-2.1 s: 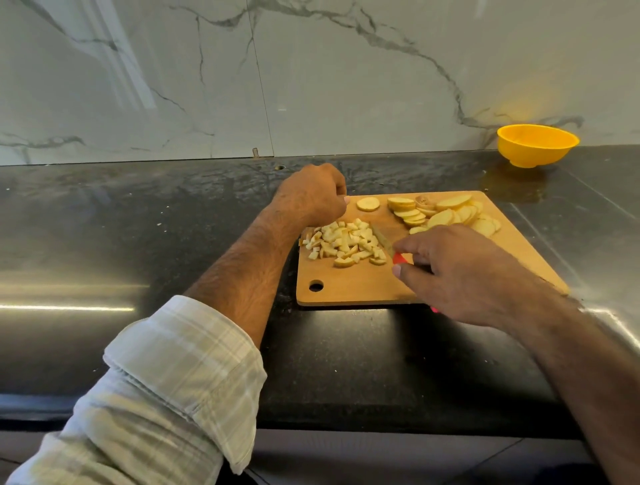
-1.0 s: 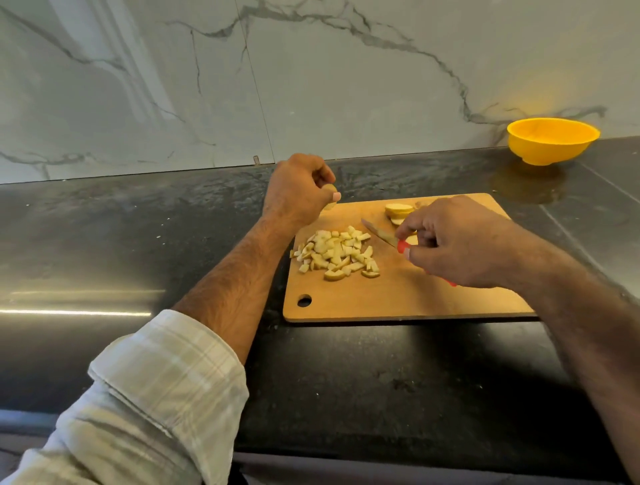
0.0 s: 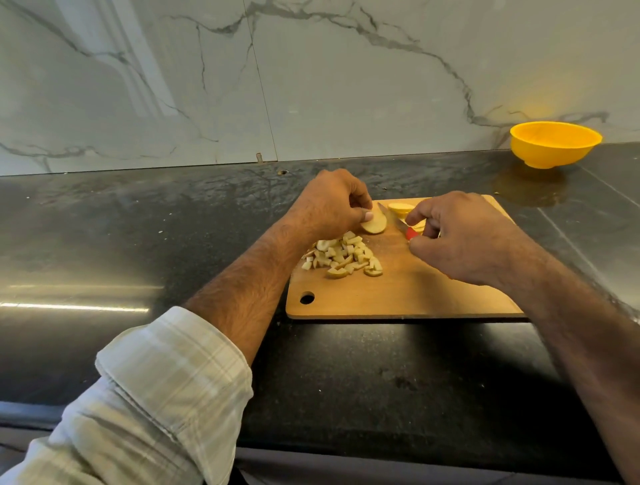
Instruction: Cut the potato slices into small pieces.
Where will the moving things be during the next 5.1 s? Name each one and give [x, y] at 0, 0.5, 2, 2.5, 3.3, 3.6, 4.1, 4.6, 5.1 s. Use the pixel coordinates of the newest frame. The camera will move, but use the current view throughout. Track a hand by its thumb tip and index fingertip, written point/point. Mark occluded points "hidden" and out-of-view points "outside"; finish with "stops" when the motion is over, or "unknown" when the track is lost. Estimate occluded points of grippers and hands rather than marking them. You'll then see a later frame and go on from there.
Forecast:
small knife with red handle: [406, 230] [403, 240] [393, 247] [391, 241] [384, 237] [384, 244] [381, 236] [380, 245] [388, 224]
left hand: [371, 213]/[370, 206] [373, 224]/[372, 217] [375, 229]/[379, 223] [371, 229]/[374, 223] [366, 229]/[369, 223] [365, 228]/[369, 223] [360, 226]/[362, 222] [361, 226]/[363, 222] [359, 221]/[365, 213]
right hand: [407, 237]/[401, 217] [400, 245]/[398, 222] [389, 258]/[392, 256] [386, 250]/[389, 246] [380, 244]/[383, 243] [377, 250]/[380, 242] [379, 239]/[380, 237] [378, 248]/[376, 243] [387, 230]/[381, 223]

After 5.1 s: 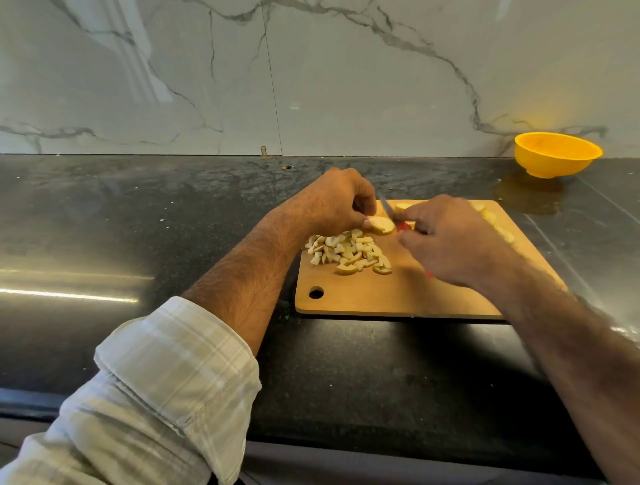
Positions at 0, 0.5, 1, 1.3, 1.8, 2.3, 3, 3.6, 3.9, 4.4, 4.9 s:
small knife with red handle: [399, 223] [419, 240] [412, 234] [414, 238] [408, 241] [404, 238] [397, 230] [392, 240] [397, 225] [387, 241] [389, 233]
left hand: [368, 219]/[374, 211] [367, 221]/[385, 215] [387, 229]/[386, 214] [387, 223]/[384, 217] [379, 229]/[377, 222] [382, 226]/[379, 222] [376, 228]/[376, 220] [375, 228]/[376, 224] [364, 222]/[365, 218] [364, 226]/[368, 224] [354, 220]/[363, 220]
right hand: [398, 229]/[391, 222] [416, 245]/[408, 227] [413, 242]/[406, 227] [414, 244]/[411, 229] [406, 251]/[406, 241] [403, 245]/[403, 234] [398, 234]/[396, 230] [387, 248]/[385, 234] [399, 232]/[391, 229] [386, 252]/[385, 244] [391, 238]/[385, 235]

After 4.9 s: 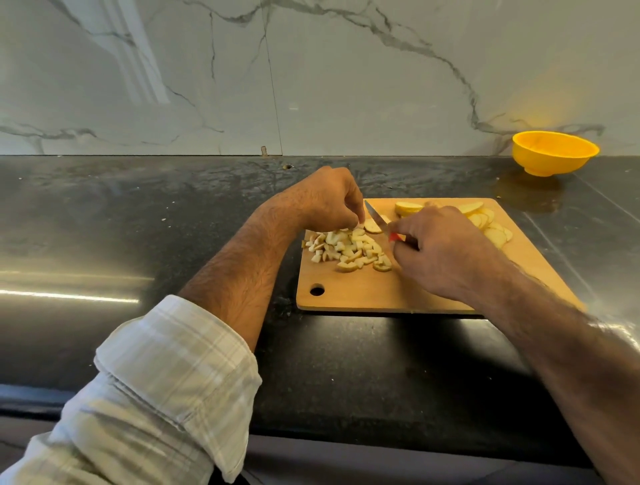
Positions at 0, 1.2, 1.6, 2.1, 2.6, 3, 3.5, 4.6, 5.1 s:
small knife with red handle: [388, 231] [396, 239] [394, 235] [396, 235] [418, 233] [462, 195] stops
round potato slice: [375, 224] [366, 225] [352, 227] hidden hidden hidden hidden hidden hidden
thick oval potato slice: [409, 207] [409, 207] [409, 207] [409, 207] [409, 207] [409, 207] [411, 207] [420, 204] [424, 209]
left hand: [354, 218]/[363, 219] [346, 196]/[350, 194] [342, 205]/[353, 199] [333, 195]/[374, 199] [319, 203]/[352, 214] [389, 206]/[407, 185] [401, 209]/[421, 195] [420, 218]/[417, 193] [407, 206]/[398, 196]
right hand: [390, 236]/[384, 232] [401, 244]/[397, 249] [396, 236]/[387, 223] [404, 241]/[398, 230] [426, 244]/[422, 236] [466, 199]/[471, 204] [461, 201]/[468, 202] [462, 197]/[470, 198] [459, 196]/[468, 199]

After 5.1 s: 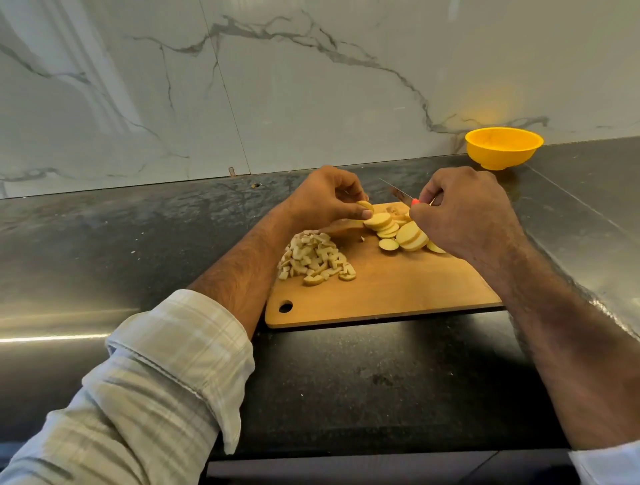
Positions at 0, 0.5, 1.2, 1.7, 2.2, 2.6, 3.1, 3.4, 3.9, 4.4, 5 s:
small knife with red handle: [411, 201] [381, 251] [390, 242] [385, 247] [381, 246] [380, 246] [377, 251] [372, 249] [372, 250] [370, 251] [366, 250]
round potato slice: [365, 207] [346, 195] [346, 232] [350, 230] [355, 234] stops
left hand: [368, 214]/[360, 205] [335, 201]/[333, 189] [347, 220]/[349, 210] [346, 231]/[350, 222] [348, 238]/[350, 230] [350, 238]/[354, 230] [350, 239]/[356, 230] [350, 238]/[355, 230] [346, 238]/[350, 231] [344, 238]/[349, 231] [340, 237]/[347, 232]
right hand: [411, 201]/[420, 203] [385, 256]/[385, 245] [385, 253]/[396, 239] [380, 260]/[383, 243] [380, 253]/[379, 237] [378, 252]/[373, 236] [378, 258]/[371, 249] [373, 260]/[364, 244] [371, 257]/[366, 249] [370, 263]/[362, 246] [367, 256]/[362, 251]

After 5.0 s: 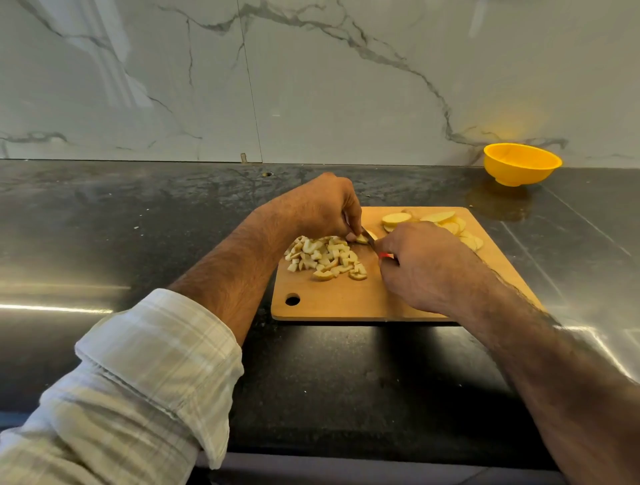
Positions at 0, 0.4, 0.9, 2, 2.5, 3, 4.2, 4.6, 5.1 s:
small knife with red handle: [379, 250] [373, 251] [374, 244] [400, 227] [394, 242] [397, 237] [399, 248] [389, 243] [384, 246]
left hand: [352, 235]/[359, 230] [352, 236]/[358, 230] [347, 235]/[351, 231] [360, 232]/[365, 228] [361, 235]/[367, 222] [363, 238]/[379, 222] [368, 240]/[369, 229] [362, 240]/[359, 229] [367, 236]/[365, 230]
right hand: [380, 257]/[374, 251] [371, 262]/[370, 250] [372, 248]/[367, 243] [399, 233]/[396, 220] [393, 246]/[391, 232] [394, 242]/[393, 229] [395, 258]/[398, 236] [393, 253]/[390, 243] [384, 253]/[382, 237]

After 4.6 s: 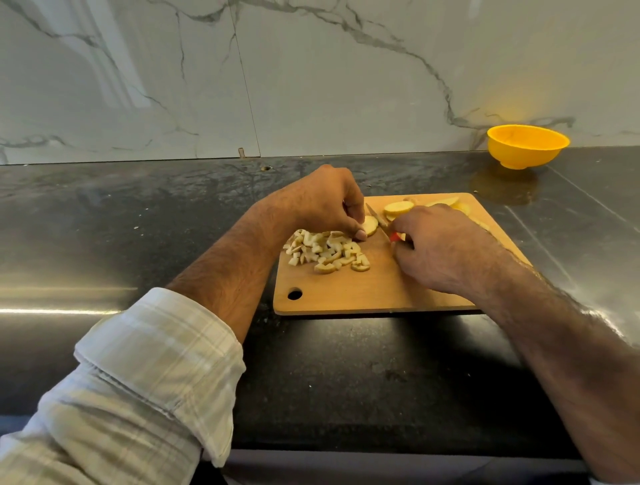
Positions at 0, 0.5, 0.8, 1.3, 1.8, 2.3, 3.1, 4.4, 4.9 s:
small knife with red handle: [391, 233] [387, 236] [389, 242] [384, 229] [379, 244] [380, 231] [375, 224] [388, 235] [374, 235]
round potato slice: [368, 225] [369, 228] [370, 229] [368, 225] [368, 225] [363, 227] [361, 226] [362, 225] [344, 228]
left hand: [364, 231]/[360, 220] [369, 226]/[366, 221] [368, 227]/[366, 221] [361, 228]/[363, 223] [359, 229]/[362, 225] [352, 227]/[356, 223] [336, 217]/[349, 220] [322, 205]/[334, 204] [310, 202]/[309, 208]
right hand: [395, 243]/[392, 233] [387, 243]/[384, 227] [389, 257]/[383, 235] [385, 237]/[383, 232] [378, 256]/[373, 238] [381, 237]/[376, 233] [379, 229]/[371, 225] [386, 238]/[380, 228] [378, 235]/[368, 224]

